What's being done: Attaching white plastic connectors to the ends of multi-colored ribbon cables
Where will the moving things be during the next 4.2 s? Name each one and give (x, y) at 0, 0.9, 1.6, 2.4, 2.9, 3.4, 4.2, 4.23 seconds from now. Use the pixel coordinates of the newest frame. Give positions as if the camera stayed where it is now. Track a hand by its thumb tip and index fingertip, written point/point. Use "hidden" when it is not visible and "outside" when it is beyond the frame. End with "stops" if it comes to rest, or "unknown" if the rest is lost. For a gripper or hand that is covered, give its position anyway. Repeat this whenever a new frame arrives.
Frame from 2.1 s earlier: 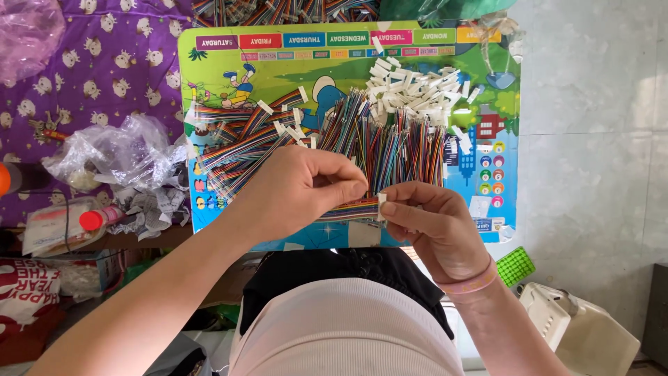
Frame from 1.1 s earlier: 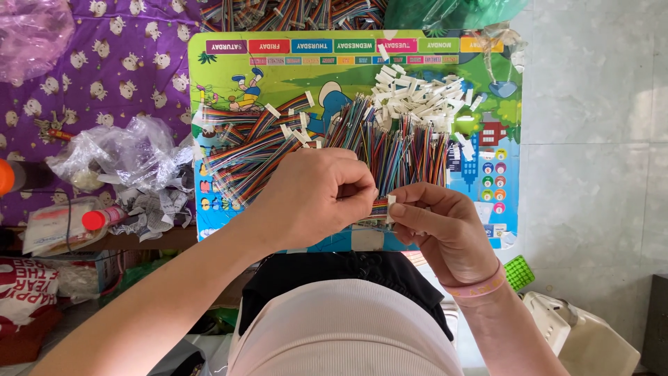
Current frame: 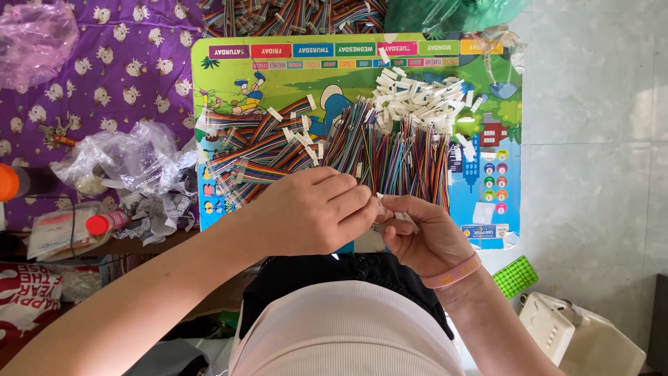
rainbow ribbon cable: (287, 185) (343, 204) (362, 195) (353, 199) (348, 183) (350, 177) (356, 180) (357, 182)
left hand: (370, 210)/(364, 207) (369, 212)/(354, 220) (362, 211)/(349, 215) (359, 203)/(349, 209) (357, 197)/(354, 205) (352, 192)/(348, 202) (363, 197)/(359, 181) (358, 193)/(356, 175)
right hand: (392, 204)/(379, 204) (390, 206)/(381, 199) (386, 203)/(378, 197) (374, 205)/(369, 199) (376, 197)/(370, 189) (373, 192)/(368, 184) (378, 193)/(374, 187) (378, 192)/(374, 185)

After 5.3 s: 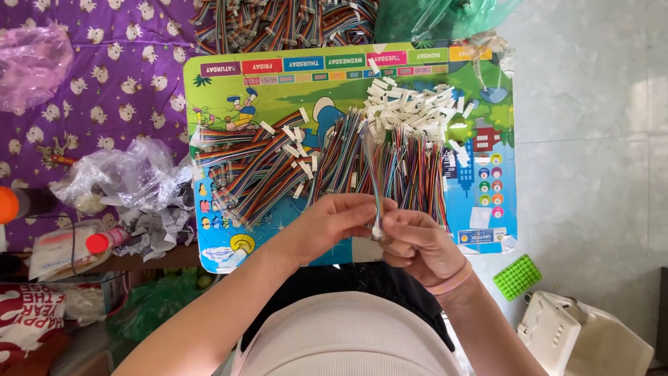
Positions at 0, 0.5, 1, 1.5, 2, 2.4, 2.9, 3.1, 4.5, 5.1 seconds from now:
rainbow ribbon cable: (373, 180) (369, 157) (354, 158) (344, 185) (337, 244) (333, 242) (315, 255) (322, 258) (309, 252) (308, 254)
white plastic connector: hidden hidden hidden hidden hidden hidden (398, 219) (395, 210) (381, 234) (385, 237)
left hand: (380, 207)/(394, 209) (389, 213)/(395, 208) (377, 187)/(386, 186) (332, 126)/(345, 122) (385, 204)/(382, 219) (379, 203)/(383, 211) (365, 222)/(370, 233) (371, 237)/(373, 249) (366, 247)/(366, 256) (368, 247)/(369, 258)
right hand: (385, 225)/(386, 234) (375, 221)/(368, 232) (369, 224)/(394, 251) (368, 246)/(357, 257) (380, 176)/(363, 191) (387, 176)/(370, 186) (393, 204)/(381, 184) (391, 196)/(372, 184) (391, 243)/(380, 229) (397, 239)/(385, 230)

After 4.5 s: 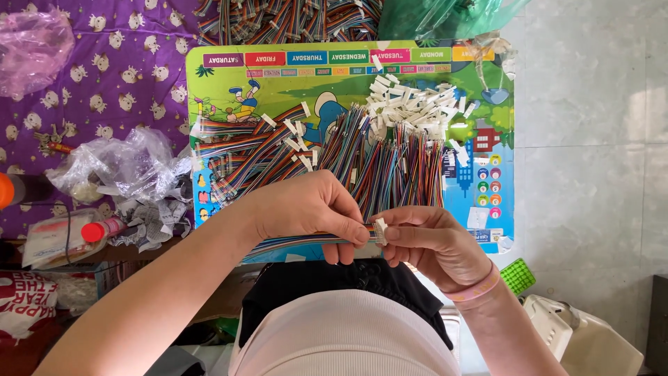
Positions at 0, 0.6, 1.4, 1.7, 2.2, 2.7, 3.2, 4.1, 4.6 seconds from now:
rainbow ribbon cable: (308, 240) (307, 242) (304, 252) (360, 231) (359, 223) (352, 229) (262, 178) stops
white plastic connector: (380, 228) (385, 231) (374, 234) (373, 232) (376, 225) (363, 228) (307, 192) stops
rainbow ribbon cable: hidden hidden hidden hidden hidden hidden (362, 191) (374, 192) (357, 241)
left hand: (364, 238)/(364, 248) (367, 239)/(367, 250) (364, 243)/(363, 254) (355, 239)/(353, 259) (365, 232)/(354, 257) (350, 230)/(349, 252) (351, 216)/(343, 219) (383, 142)/(390, 150) (396, 209)/(397, 212)
right hand: (389, 237)/(378, 223) (395, 233)/(383, 224) (373, 237)/(370, 230) (371, 235)/(369, 229) (375, 226)/(370, 223) (363, 229)/(360, 224) (358, 228)/(369, 233) (388, 258)/(393, 264) (407, 180)/(389, 185)

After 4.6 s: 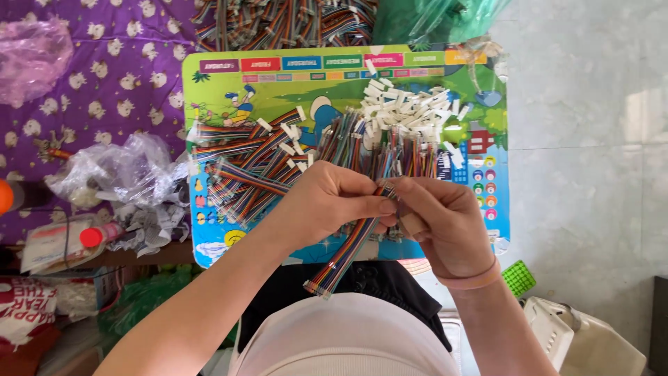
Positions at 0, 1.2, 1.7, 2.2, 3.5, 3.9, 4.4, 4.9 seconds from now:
rainbow ribbon cable: (350, 242) (318, 258) (317, 263) (312, 252) (307, 253) (304, 254) (304, 261) (353, 241)
white plastic connector: hidden (383, 229) (379, 239) (373, 229) (379, 243) (376, 240) (371, 236) (368, 241)
left hand: (388, 210)/(389, 213) (371, 239)/(376, 248) (369, 249)/(373, 259) (360, 233)/(363, 243) (362, 253)/(366, 258) (360, 249)/(364, 258) (361, 241)/(361, 257) (352, 246)/(335, 264)
right hand: (399, 181)/(381, 186) (389, 226)/(377, 186) (382, 226)/(376, 211) (383, 230)/(371, 195) (388, 247)/(376, 233) (385, 245)/(373, 234) (372, 240)/(369, 233) (368, 247)/(368, 242)

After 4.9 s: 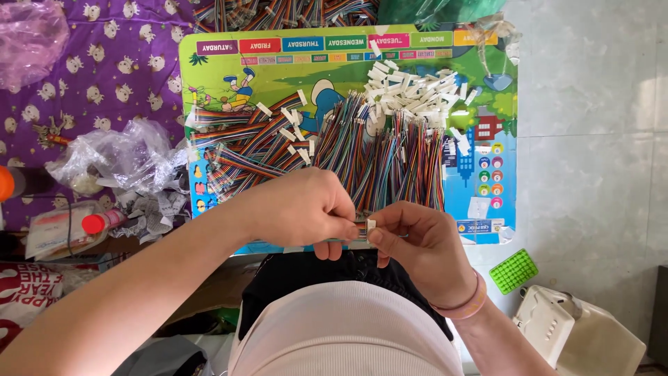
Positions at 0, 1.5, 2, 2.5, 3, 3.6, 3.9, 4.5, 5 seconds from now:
rainbow ribbon cable: (355, 229) (354, 212) (243, 186) hidden hidden hidden hidden hidden hidden
white plastic connector: (371, 229) (370, 213) (265, 174) hidden hidden hidden hidden hidden hidden
rainbow ribbon cable: hidden hidden hidden hidden hidden (366, 175) (366, 174) (360, 167) (349, 177)
handful of white connectors: hidden hidden (421, 117) (429, 116) (453, 93) (407, 206) (407, 213) (408, 228) (410, 244)
left hand: (354, 234)/(336, 252) (351, 210)/(340, 228) (259, 183)/(255, 184) (285, 180)/(284, 173) (362, 221)/(343, 223) (364, 207)/(348, 198) (362, 197)/(349, 210) (384, 201)/(393, 191) (343, 121)/(357, 123)
right hand: (370, 235)/(370, 230) (370, 213)/(369, 211) (438, 138)/(431, 126) (412, 109)/(419, 113) (465, 44)/(456, 74) (392, 176)/(380, 179) (365, 208)/(360, 214) (376, 214)/(385, 233) (370, 239)/(367, 251)

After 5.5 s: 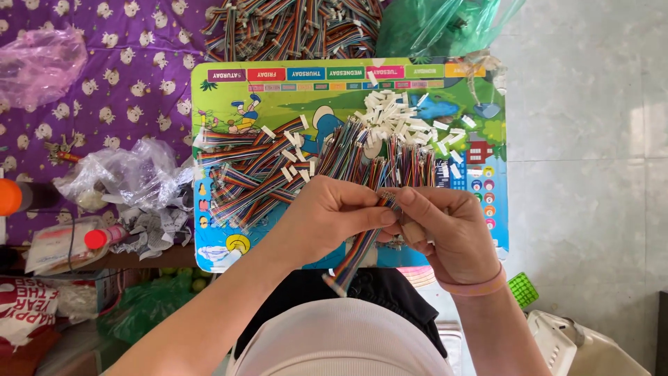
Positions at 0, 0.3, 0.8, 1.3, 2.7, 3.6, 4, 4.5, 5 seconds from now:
rainbow ribbon cable: (358, 247) (356, 246) (342, 240) (336, 256) (316, 254) (310, 251) (308, 255) (359, 240) (356, 227)
white plastic connector: hidden hidden hidden (387, 216) (385, 233) (381, 241) (381, 237) (370, 239) (378, 227)
handful of white connectors: (415, 250) (416, 243) (419, 228) (406, 233) (425, 252) (417, 238) (417, 236) (406, 245) (407, 235)
left hand: (395, 217)/(390, 233) (397, 216)/(390, 233) (384, 208)/(385, 213) (380, 245)/(384, 253) (374, 247)/(372, 257) (366, 248)/(366, 254) (365, 247)/(366, 253) (360, 249)/(349, 264) (361, 231)/(347, 253)
right hand: (406, 191)/(410, 229) (400, 191)/(399, 217) (414, 178)/(382, 177) (392, 215)/(379, 199) (390, 237)/(384, 228) (385, 246)/(378, 236) (386, 242)/(383, 237) (372, 246)/(375, 243) (377, 232)/(377, 229)

